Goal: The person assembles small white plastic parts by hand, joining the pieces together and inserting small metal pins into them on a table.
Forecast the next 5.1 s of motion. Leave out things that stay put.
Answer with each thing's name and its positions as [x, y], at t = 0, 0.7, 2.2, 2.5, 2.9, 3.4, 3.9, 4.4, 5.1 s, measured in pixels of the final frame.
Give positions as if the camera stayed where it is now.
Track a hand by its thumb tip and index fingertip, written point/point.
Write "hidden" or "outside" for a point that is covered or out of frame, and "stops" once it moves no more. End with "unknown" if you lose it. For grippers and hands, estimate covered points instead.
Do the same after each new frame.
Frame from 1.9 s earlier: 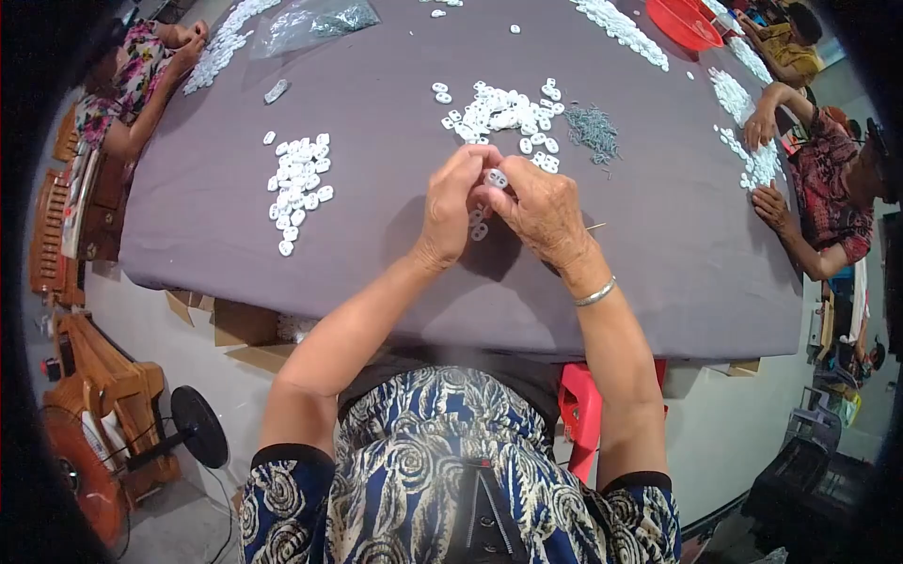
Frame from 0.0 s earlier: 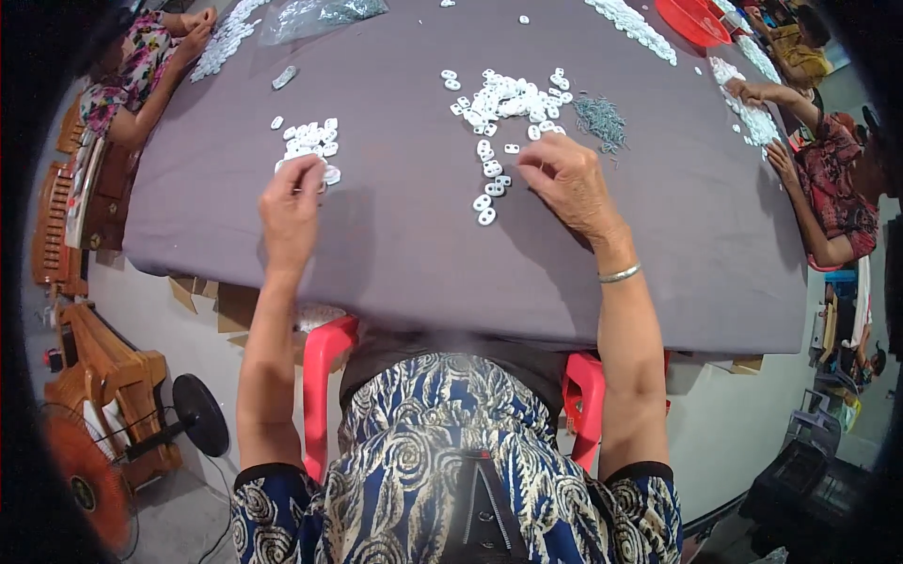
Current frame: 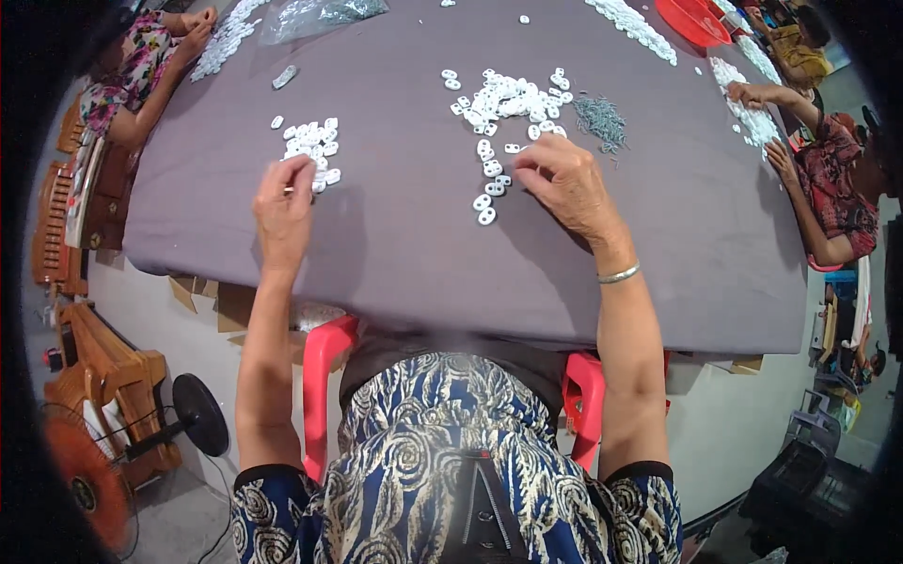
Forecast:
left hand: [317, 165]/[316, 156] [504, 168]/[506, 141] [503, 158]/[506, 151] [504, 158]/[510, 152] [499, 163]/[512, 155] [489, 159]/[487, 142] [501, 162]/[503, 146] stops
right hand: [528, 167]/[528, 163] [529, 160]/[528, 152] [514, 163]/[521, 164] [514, 164]/[521, 166] [510, 172]/[520, 163] [506, 168]/[511, 159] [522, 157]/[518, 163] [518, 165]/[517, 164] [619, 158]/[623, 155]

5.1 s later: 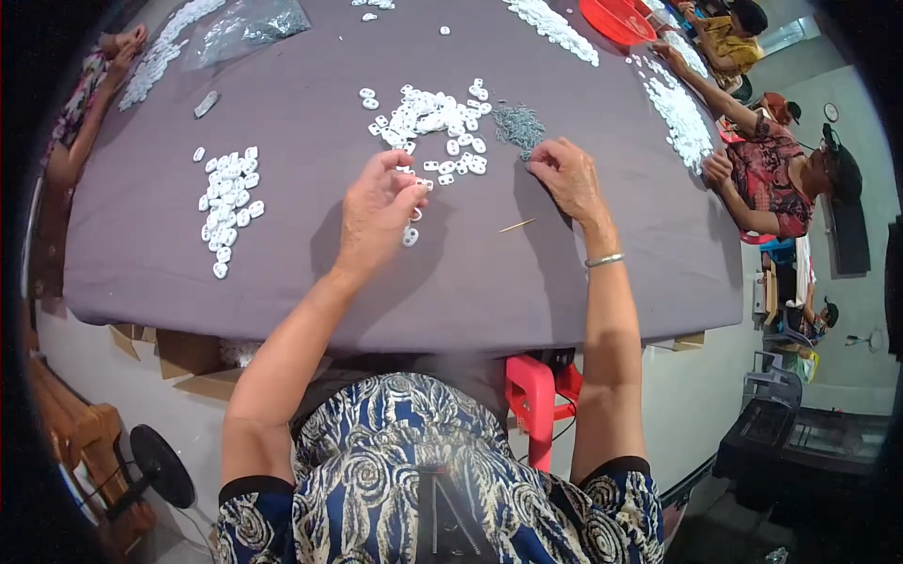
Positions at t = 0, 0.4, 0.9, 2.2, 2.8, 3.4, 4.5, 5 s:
white two-hole plastic insert: [425, 185] [436, 187] [435, 188] [427, 190] [402, 163] [394, 161] [433, 197] [433, 198]
white oval plastic shell: hidden hidden hidden hidden [414, 213] [416, 214] [441, 170] [439, 174]
small metal pin: hidden [483, 156] [435, 177] [428, 184] hidden hidden [435, 187] [434, 189]
left hand: [421, 185]/[415, 162] [434, 189]/[424, 165] [431, 193]/[421, 164] [423, 189]/[413, 161] [401, 165]/[388, 138] [395, 161]/[380, 140] [429, 199]/[425, 169] [427, 200]/[426, 169]
right hand: [537, 162]/[540, 159] [488, 157]/[494, 159] [439, 170]/[443, 162] [433, 174]/[436, 159] [441, 192]/[440, 186] [426, 214]/[418, 204] [450, 164]/[452, 165] [447, 169]/[447, 170]

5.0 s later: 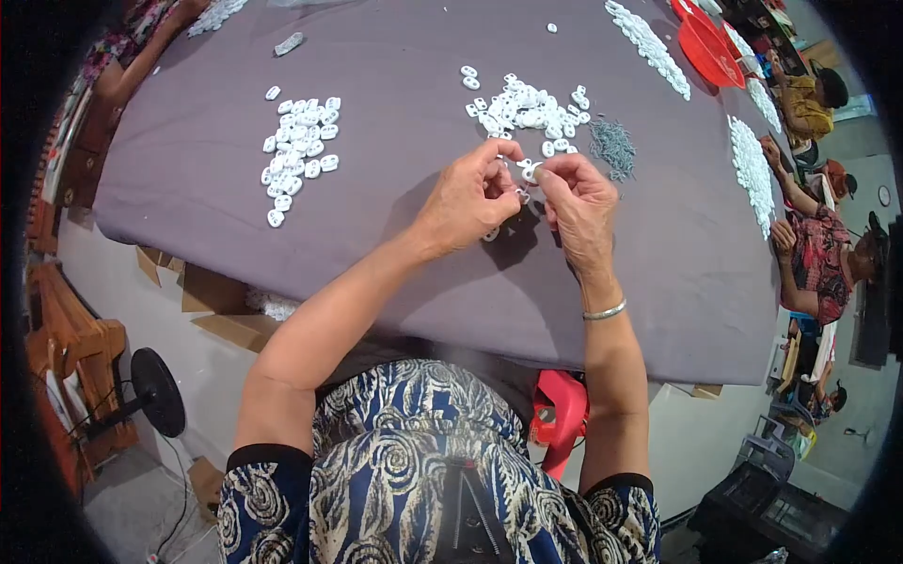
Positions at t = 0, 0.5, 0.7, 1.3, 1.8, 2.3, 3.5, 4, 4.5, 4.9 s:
white two-hole plastic insert: [521, 196] [520, 197] [521, 198] [522, 199] [523, 197] [522, 196] [506, 168] [521, 192] stops
white oval plastic shell: [532, 173] [530, 174] [531, 174] [529, 176] [529, 176] [528, 175] [526, 206] [540, 171] [533, 173] [527, 177]
left hand: [515, 197]/[519, 165] [513, 195]/[519, 165] [515, 196]/[521, 166] [518, 198]/[526, 168] [517, 196]/[526, 165] [518, 195]/[526, 166] [503, 169]/[500, 146] [517, 193]/[522, 164] stops
right hand: [542, 171]/[541, 172] [539, 173]/[540, 171] [539, 172]/[541, 170] [540, 173]/[539, 171] [540, 173]/[536, 167] [539, 171]/[537, 167] [538, 208]/[535, 196] [553, 171]/[549, 168] [545, 170]/[541, 169] [540, 173]/[538, 171]

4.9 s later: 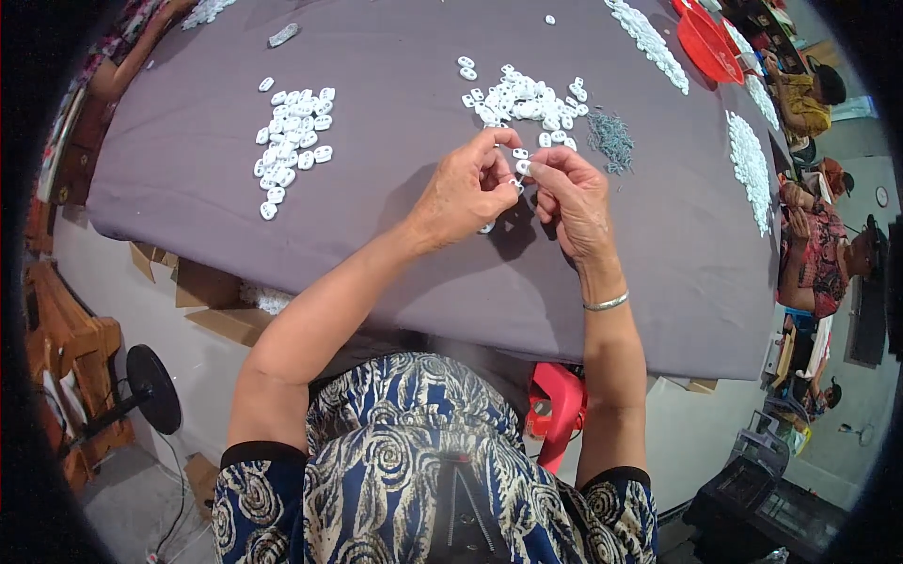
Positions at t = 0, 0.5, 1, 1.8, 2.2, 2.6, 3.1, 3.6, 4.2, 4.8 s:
white oval plastic shell: [523, 168] [521, 171] [517, 175] [520, 173] [522, 176] [518, 185] [519, 189] hidden hidden [513, 182]
left hand: [512, 187]/[518, 151] [512, 187]/[518, 149] [511, 186]/[516, 152] [514, 182]/[518, 152] [515, 178]/[520, 146] [516, 186]/[522, 153] [514, 186]/[527, 152] [505, 171]/[528, 184] [475, 143]/[496, 170] [484, 152]/[509, 153]
right hand: [537, 164]/[535, 162] [529, 170]/[529, 169] [527, 178]/[525, 176] [519, 191]/[519, 159] [518, 193]/[519, 162] [505, 200]/[523, 180] [501, 200]/[522, 193] [474, 206]/[481, 196] [460, 199]/[472, 193] [483, 190]/[514, 180]

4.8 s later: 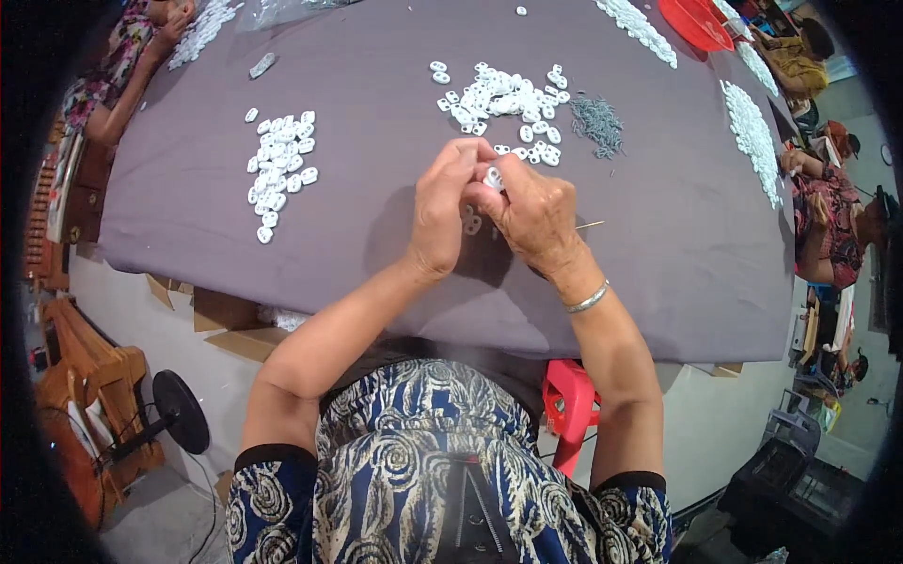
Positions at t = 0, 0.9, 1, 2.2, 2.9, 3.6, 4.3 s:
white two-hole plastic insert: [502, 149] [502, 149] [502, 149] [492, 149] [491, 153] [484, 161] [494, 162]
left hand: [458, 153]/[487, 151] [305, 154]/[306, 146] [304, 152]/[304, 144] [474, 161]/[483, 131] [484, 160]/[478, 127] [481, 163]/[477, 130] [491, 167]/[486, 132]
right hand: [465, 192]/[497, 177] [504, 174]/[502, 170] [509, 170]/[506, 164] [502, 159]/[506, 151] [498, 165]/[498, 165] [555, 144]/[555, 143] [585, 161]/[595, 171]

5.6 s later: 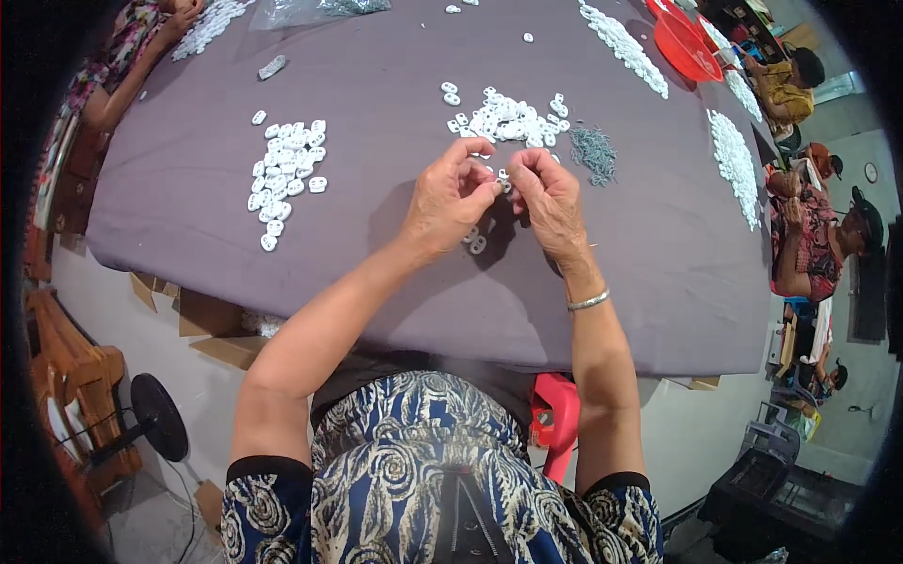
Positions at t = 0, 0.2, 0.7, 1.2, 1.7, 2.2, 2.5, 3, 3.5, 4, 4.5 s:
white two-hole plastic insert: [502, 185] [503, 185] [505, 184] [502, 185] [497, 186] [491, 170] [466, 149] [467, 152] [465, 149] [471, 150] [490, 169]
white oval plastic shell: [477, 244] [477, 244] [477, 244] [477, 244] [477, 244] [477, 244] [477, 244] [476, 221] [477, 220] [476, 223] [515, 184]
left hand: [495, 185]/[493, 155] [497, 186]/[493, 154] [498, 186]/[494, 153] [496, 187]/[494, 153] [491, 188]/[490, 157] [485, 171]/[479, 143] [466, 151]/[454, 127] [466, 154]/[456, 131] [464, 151]/[456, 129] [469, 152]/[460, 128] [486, 173]/[480, 146]
right hand: [514, 165]/[509, 171] [511, 165]/[508, 171] [519, 163]/[515, 171] [510, 172]/[510, 178] [502, 178]/[505, 186] [508, 179]/[514, 181] [491, 241]/[502, 229] [481, 233]/[486, 216] [506, 202]/[510, 196] [482, 224]/[480, 211] [515, 185]/[512, 179]

